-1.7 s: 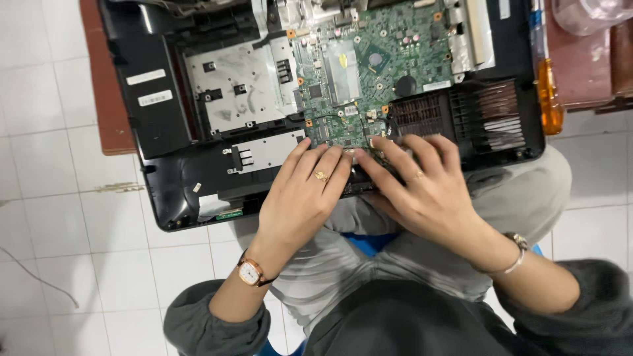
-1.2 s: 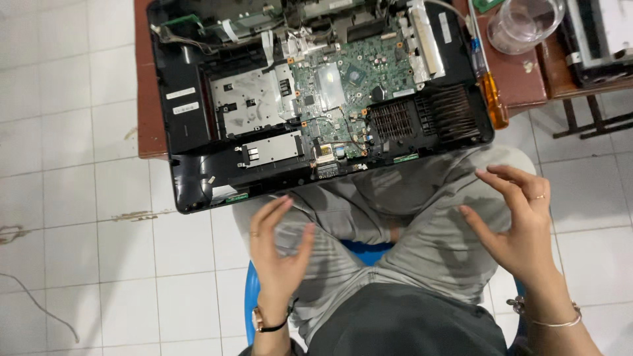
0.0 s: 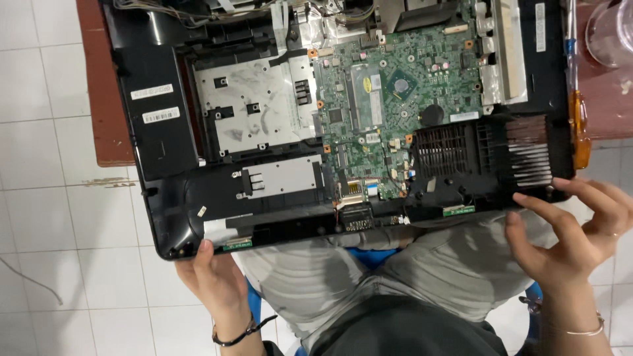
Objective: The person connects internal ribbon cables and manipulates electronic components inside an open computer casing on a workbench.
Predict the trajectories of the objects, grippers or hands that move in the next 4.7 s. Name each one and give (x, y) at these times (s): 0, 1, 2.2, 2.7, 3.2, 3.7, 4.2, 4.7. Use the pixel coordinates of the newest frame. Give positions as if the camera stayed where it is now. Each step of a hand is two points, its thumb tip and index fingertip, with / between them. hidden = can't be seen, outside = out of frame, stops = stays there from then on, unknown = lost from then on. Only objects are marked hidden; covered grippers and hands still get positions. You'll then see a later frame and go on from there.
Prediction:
left hand: (207, 238)/(180, 213) (206, 240)/(178, 212) (203, 245)/(199, 212) (204, 247)/(200, 215) (204, 246)/(199, 213) (171, 270)/(117, 245) (227, 248)/(215, 228) (176, 210)/(140, 193)
right hand: (517, 203)/(520, 199) (512, 209)/(515, 199) (415, 207)/(424, 192) (417, 207)/(420, 187) (423, 209)/(433, 184) (448, 205)/(456, 191) (431, 203)/(420, 177) (444, 191)/(448, 177)

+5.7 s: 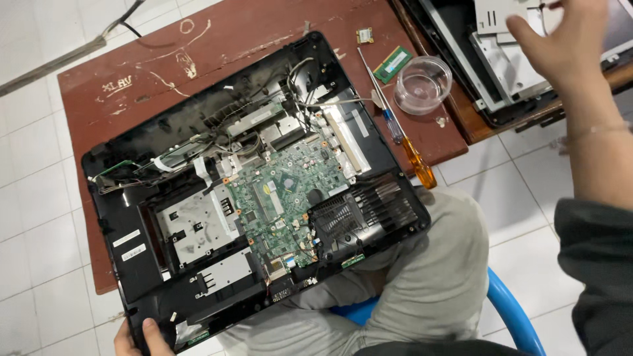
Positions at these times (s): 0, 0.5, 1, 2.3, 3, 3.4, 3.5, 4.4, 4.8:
open black computer casing with green motherboard: (245, 186) (243, 191) (246, 186) (247, 187) (253, 193) stops
left hand: (148, 320)/(129, 318) (144, 328)/(127, 325) (145, 325)/(128, 322) (154, 312)/(147, 320) stops

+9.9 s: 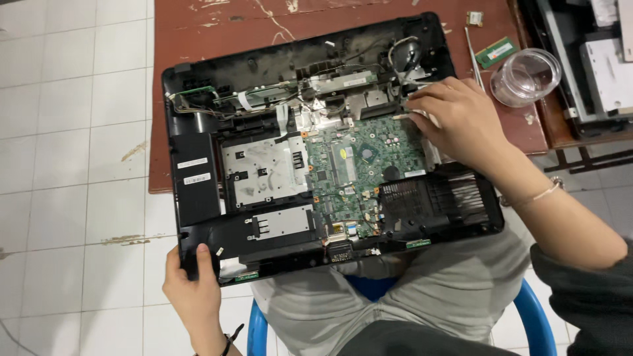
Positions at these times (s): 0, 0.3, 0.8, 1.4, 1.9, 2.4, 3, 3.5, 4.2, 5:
open black computer casing with green motherboard: (320, 147) (322, 147) (323, 145) (320, 147) (321, 150) (321, 149) (323, 147) (319, 138) (318, 133) (328, 135)
left hand: (199, 247)/(191, 244) (200, 246)/(191, 242) (197, 248)/(190, 242) (199, 247)/(190, 242) (203, 247)/(193, 242) (203, 246)/(194, 242) (203, 245)/(193, 241) (197, 243)/(184, 234) (192, 248)/(194, 234) (184, 244)/(176, 232)
right hand: (410, 114)/(411, 109) (399, 114)/(403, 109) (396, 105)/(417, 115) (410, 191)/(408, 166) (398, 197)/(398, 171) (389, 200)/(386, 173) (386, 176)/(386, 163) (379, 172)/(378, 156) (390, 167)/(381, 154) (454, 192)/(454, 181)

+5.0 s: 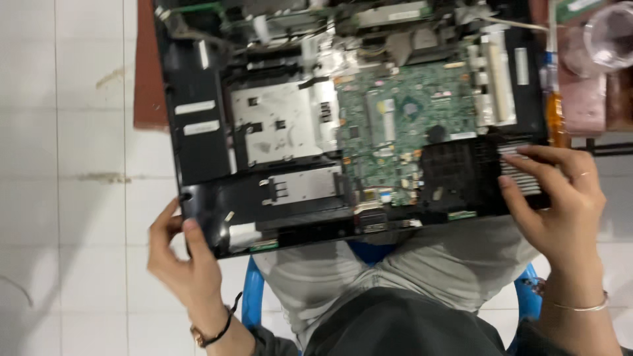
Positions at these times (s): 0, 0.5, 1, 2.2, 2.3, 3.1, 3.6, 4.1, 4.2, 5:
clear round plastic container: (603, 42) (603, 42) (603, 42) (603, 42) (603, 42) (607, 80) (610, 80) outside stops
left hand: (185, 221)/(174, 206) (314, 222)/(293, 200) (329, 197)/(309, 182) (331, 199)/(321, 184) (330, 199)/(320, 185) (329, 197)/(322, 182) (328, 198)/(321, 183) (327, 204)/(315, 186) (326, 204)/(310, 188) (308, 199)/(302, 206)
right hand: (506, 171)/(509, 159) (612, 178)/(613, 172) outside (615, 105)/outside (617, 94)/outside (610, 106)/(608, 105) (612, 106)/(620, 96) (599, 156)/(588, 167) (570, 176)/(559, 184) (526, 188)/(518, 192)

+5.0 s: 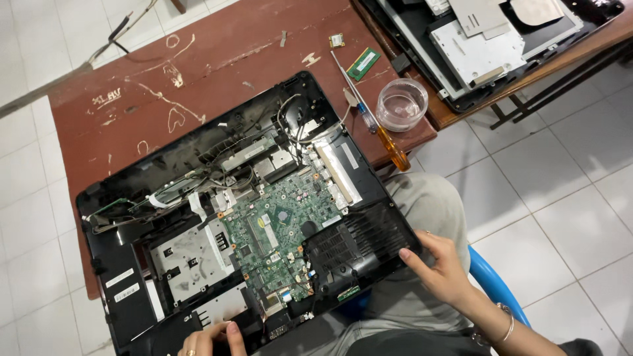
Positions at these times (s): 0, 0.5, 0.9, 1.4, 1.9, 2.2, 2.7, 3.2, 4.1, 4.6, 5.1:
open black computer casing with green motherboard: (237, 220) (241, 218) (243, 219) (241, 218) (245, 219) (256, 205) stops
left hand: (228, 320)/(229, 325) (221, 325)/(223, 325) (220, 329)/(220, 326) outside outside stops
right hand: (402, 249)/(404, 252) (405, 252)/(419, 256) (408, 251)/(418, 253) (411, 250)/(424, 254) (413, 249)/(428, 259) (400, 241)/(399, 226) (371, 233)/(344, 223) (354, 243)/(346, 235) (323, 270)/(330, 260) (310, 307)/(325, 296) (310, 312)/(313, 312)

